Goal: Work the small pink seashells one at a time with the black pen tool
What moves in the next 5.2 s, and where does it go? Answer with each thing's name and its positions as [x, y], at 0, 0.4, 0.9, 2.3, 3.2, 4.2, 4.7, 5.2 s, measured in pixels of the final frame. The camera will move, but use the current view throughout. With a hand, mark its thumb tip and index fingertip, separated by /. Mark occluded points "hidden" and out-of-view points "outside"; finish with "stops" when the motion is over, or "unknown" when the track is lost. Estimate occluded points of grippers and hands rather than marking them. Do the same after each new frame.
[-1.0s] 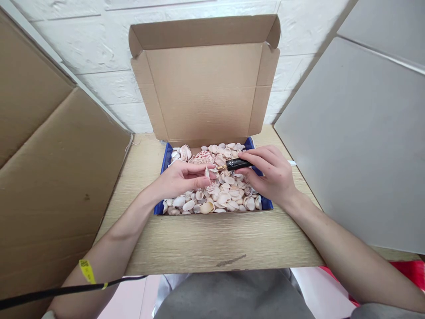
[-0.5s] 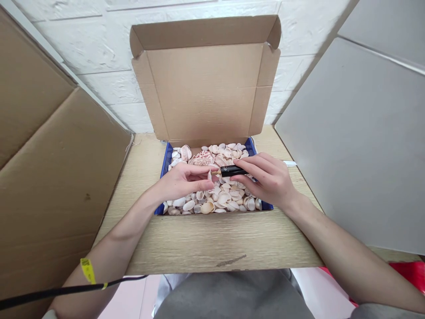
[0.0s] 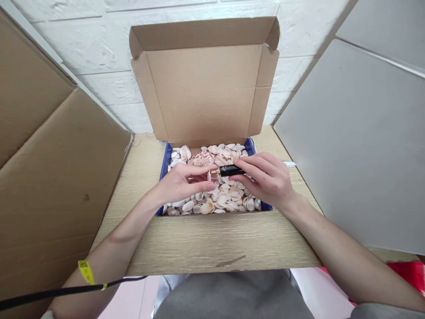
black pen tool: [235, 170] [235, 170] [236, 167] [244, 158] [246, 157] [250, 154] [240, 167] [240, 164]
small pink seashell: [210, 176] [210, 176] [209, 166] [208, 157] [214, 159] [209, 159] [197, 151] [194, 154]
left hand: [215, 189]/[220, 169] [215, 187]/[220, 166] [213, 175]/[213, 158] [204, 167]/[210, 160] [215, 167]/[219, 164] [213, 159]/[216, 161] [197, 149]/[200, 155] [195, 148]/[196, 160]
right hand: [232, 176]/[233, 164] [231, 176]/[232, 164] [232, 173]/[233, 162] [238, 163]/[241, 152] [241, 161]/[243, 152] [244, 158]/[246, 149] [234, 172]/[236, 162] [236, 167]/[234, 157]

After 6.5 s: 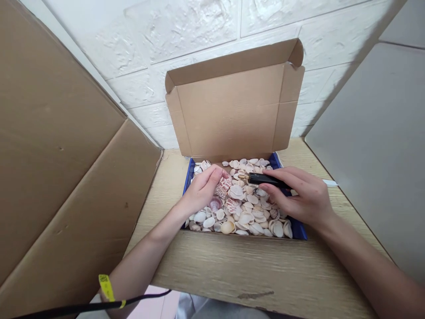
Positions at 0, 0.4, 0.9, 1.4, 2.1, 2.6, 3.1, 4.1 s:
small pink seashell: [223, 175] [226, 178] [225, 179] [226, 182] [233, 187] [233, 186] stops
left hand: [221, 169]/[227, 178] [225, 173]/[229, 183] [223, 172]/[231, 178] [228, 176]/[236, 179] [236, 192]/[238, 185] [236, 194]/[239, 184] [235, 189]/[236, 178] [235, 190]/[239, 179]

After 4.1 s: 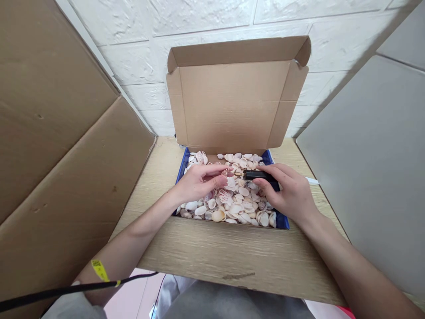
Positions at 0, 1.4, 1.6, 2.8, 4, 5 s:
left hand: [230, 180]/[234, 170] [230, 181]/[233, 176] [231, 184]/[234, 180] [233, 188]/[235, 183] [232, 186]/[234, 177] [232, 185]/[234, 176]

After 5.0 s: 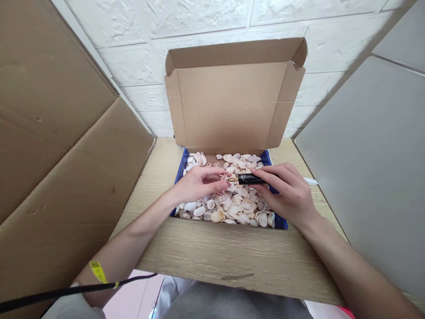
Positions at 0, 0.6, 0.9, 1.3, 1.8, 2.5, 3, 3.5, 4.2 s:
small pink seashell: [227, 179] [228, 182] [228, 184] [227, 182] [221, 164] [221, 166] [222, 171] [225, 181] [224, 176]
left hand: [230, 186]/[232, 177] [231, 191]/[235, 176] [232, 194]/[236, 178] [231, 189]/[236, 175] [224, 167]/[226, 157] [222, 168]/[228, 160] [224, 172]/[230, 166] [229, 183]/[234, 180] [228, 180]/[231, 175]
right hand: [253, 181]/[251, 172] [247, 188]/[246, 175] [246, 190]/[243, 177] [246, 190]/[244, 177] [250, 182]/[249, 170] [253, 178]/[253, 167] [252, 180]/[252, 168] [259, 177]/[255, 168] [251, 184]/[252, 172]

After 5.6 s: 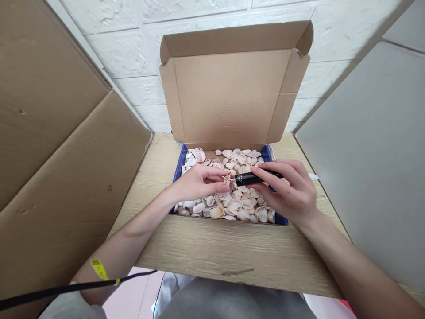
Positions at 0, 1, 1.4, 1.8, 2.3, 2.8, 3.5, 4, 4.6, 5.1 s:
black pen tool: [253, 178] [250, 178] [257, 170] stops
small pink seashell: [227, 180] [223, 165] [217, 160] [218, 161] [222, 167] [224, 174] stops
left hand: [233, 189]/[237, 179] [228, 172]/[228, 163] [222, 164]/[223, 155] [221, 165]/[223, 155] [224, 171]/[228, 164] [228, 181]/[231, 172] [229, 183]/[232, 174] [229, 182]/[231, 170] stops
right hand: [253, 180]/[251, 170] [245, 185]/[246, 172] [253, 175]/[254, 164] [252, 177]/[253, 165] [254, 174]/[254, 163] stops

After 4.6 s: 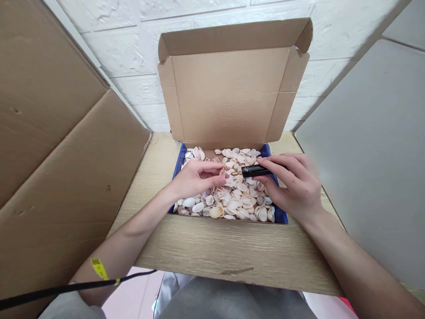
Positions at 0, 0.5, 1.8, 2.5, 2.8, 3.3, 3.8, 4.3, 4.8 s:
black pen tool: [259, 170] [258, 170] [258, 167] [255, 172] [256, 173] [251, 180] stops
left hand: [229, 182]/[230, 170] [228, 182]/[230, 167] [227, 175]/[229, 164] [228, 181]/[230, 169] [230, 184]/[230, 173] [232, 186]/[232, 174] [230, 178]/[233, 172] [229, 183]/[234, 179] [230, 184]/[232, 167]
right hand: [257, 172]/[256, 162] [254, 174]/[254, 163] [251, 172]/[255, 160] [253, 175]/[253, 165] [254, 175]/[253, 164] [244, 186]/[247, 175] [245, 186]/[247, 176] [246, 185]/[248, 175] [246, 183]/[251, 173]

